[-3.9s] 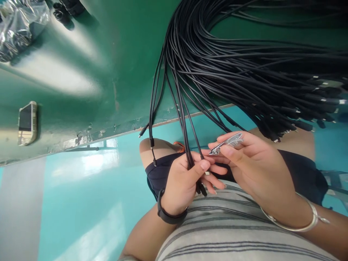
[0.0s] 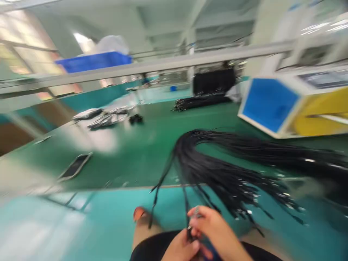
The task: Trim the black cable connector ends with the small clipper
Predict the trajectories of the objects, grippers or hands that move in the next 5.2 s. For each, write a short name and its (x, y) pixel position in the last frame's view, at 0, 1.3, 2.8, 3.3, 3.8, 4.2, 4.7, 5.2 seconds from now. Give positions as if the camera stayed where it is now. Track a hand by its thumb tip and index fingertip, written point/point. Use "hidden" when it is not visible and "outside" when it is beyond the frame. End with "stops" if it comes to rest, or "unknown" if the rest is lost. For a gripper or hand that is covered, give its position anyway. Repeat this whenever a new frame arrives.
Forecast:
small silver nail clipper: (196, 214) (202, 209) (213, 214) (211, 216) (206, 215) (208, 214) (209, 222) (211, 219)
left hand: (200, 233)/(202, 235) (207, 233)/(207, 239) (211, 235)/(198, 233) (201, 226)/(200, 235) (198, 224)/(202, 232) (196, 225)/(204, 234) (194, 224)/(201, 237) (195, 224)/(203, 236)
right hand: (187, 218)/(185, 219) (200, 210)/(201, 210) (211, 213)/(210, 212) (209, 215)/(207, 212) (204, 214)/(203, 215) (207, 213)/(206, 212) (205, 228)/(205, 217) (208, 219)/(208, 214)

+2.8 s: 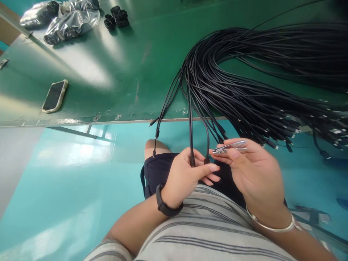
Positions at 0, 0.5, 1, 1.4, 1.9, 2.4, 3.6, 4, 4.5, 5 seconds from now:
small silver nail clipper: (229, 147) (226, 148) (219, 148) (223, 147) (225, 155) (227, 152) (221, 151) (217, 155) stops
left hand: (220, 164)/(203, 160) (211, 157)/(205, 162) (205, 154)/(209, 160) (204, 155)/(211, 162) (201, 155)/(208, 166) (203, 155)/(210, 165) (206, 160)/(196, 169) (205, 161)/(198, 168) (206, 162)/(199, 169) (210, 163)/(200, 169)
right hand: (228, 146)/(226, 144) (225, 148)/(221, 144) (218, 147)/(214, 146) (222, 146)/(218, 144) (217, 160)/(222, 151) (222, 152)/(223, 147) (216, 151)/(213, 150) (212, 157)/(210, 153) (212, 156)/(210, 152) (213, 153)/(210, 151)

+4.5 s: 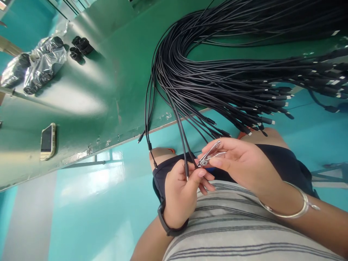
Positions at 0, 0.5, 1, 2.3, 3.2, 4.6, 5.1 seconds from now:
small silver nail clipper: (210, 154) (211, 152) (214, 150) (216, 148) (252, 124) (207, 143) (204, 146)
left hand: (203, 164)/(199, 172) (206, 164)/(200, 172) (207, 165)/(205, 171) (204, 163)/(210, 165) (188, 161)/(200, 152) (202, 162)/(187, 166) (194, 161)/(199, 164)
right hand: (205, 157)/(202, 154) (206, 153)/(204, 151) (211, 152)/(209, 150) (209, 147)/(208, 148) (232, 136)/(230, 128) (204, 144)/(202, 142) (202, 148)/(199, 145)

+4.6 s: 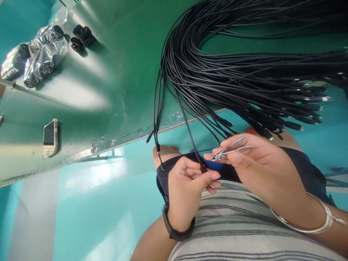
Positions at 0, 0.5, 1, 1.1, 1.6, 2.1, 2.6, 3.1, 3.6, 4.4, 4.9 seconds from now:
small silver nail clipper: (228, 149) (224, 152) (223, 153) (222, 153) (226, 157) (249, 141) (199, 131) (199, 131) (201, 133) (202, 132) (204, 128)
bunch of black connector cables: (194, 147) (200, 146) (202, 146) (201, 146) (209, 142) hidden hidden hidden hidden hidden hidden
pair of black connector cables: (156, 133) (156, 133) (156, 133) (156, 133) (156, 133) (158, 132) (178, 129) (178, 127) (180, 128) (180, 129) (183, 131)
left hand: (218, 168)/(200, 171) (211, 167)/(216, 170) (211, 167)/(216, 169) (210, 167)/(215, 170) (218, 173)/(214, 170) (162, 142)/(170, 145) (185, 144)/(195, 147) (186, 143)/(196, 147) (187, 144)/(198, 147) (200, 144)/(191, 153) (200, 146)/(198, 154)
right hand: (225, 149)/(222, 147) (222, 154)/(217, 150) (218, 154)/(214, 151) (218, 153)/(215, 152) (227, 155)/(220, 155) (229, 154)/(229, 144) (195, 129)/(196, 131) (193, 130)/(193, 130) (196, 131)/(197, 131) (197, 131)/(198, 131) (199, 128)/(199, 128)

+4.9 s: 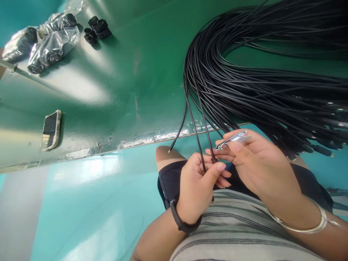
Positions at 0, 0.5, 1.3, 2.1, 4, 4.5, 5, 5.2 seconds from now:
small silver nail clipper: (231, 141) (237, 147) (251, 188) (258, 179) hidden hidden (234, 114) (238, 113)
pair of black connector cables: (204, 141) (209, 162) (216, 169) (219, 167) hidden hidden (200, 105) (198, 104)
left hand: (223, 159)/(216, 167) (239, 208)/(232, 208) (242, 205)/(240, 209) (246, 202)/(242, 199) unknown
right hand: (226, 141)/(222, 140) (231, 150)/(225, 147) (242, 189)/(239, 188) (255, 181)/(247, 176) unknown

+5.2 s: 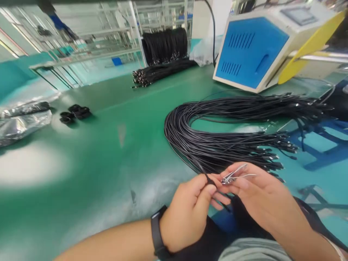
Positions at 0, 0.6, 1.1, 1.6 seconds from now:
small silver nail clipper: (235, 175) (228, 169) (229, 171) (233, 179)
left hand: (217, 180)/(226, 189) (215, 184)/(227, 192) (219, 187)/(227, 198) (230, 196)/(210, 202)
right hand: (233, 174)/(228, 172) (222, 171)/(218, 168) (225, 171)/(221, 168) (228, 180)/(226, 177)

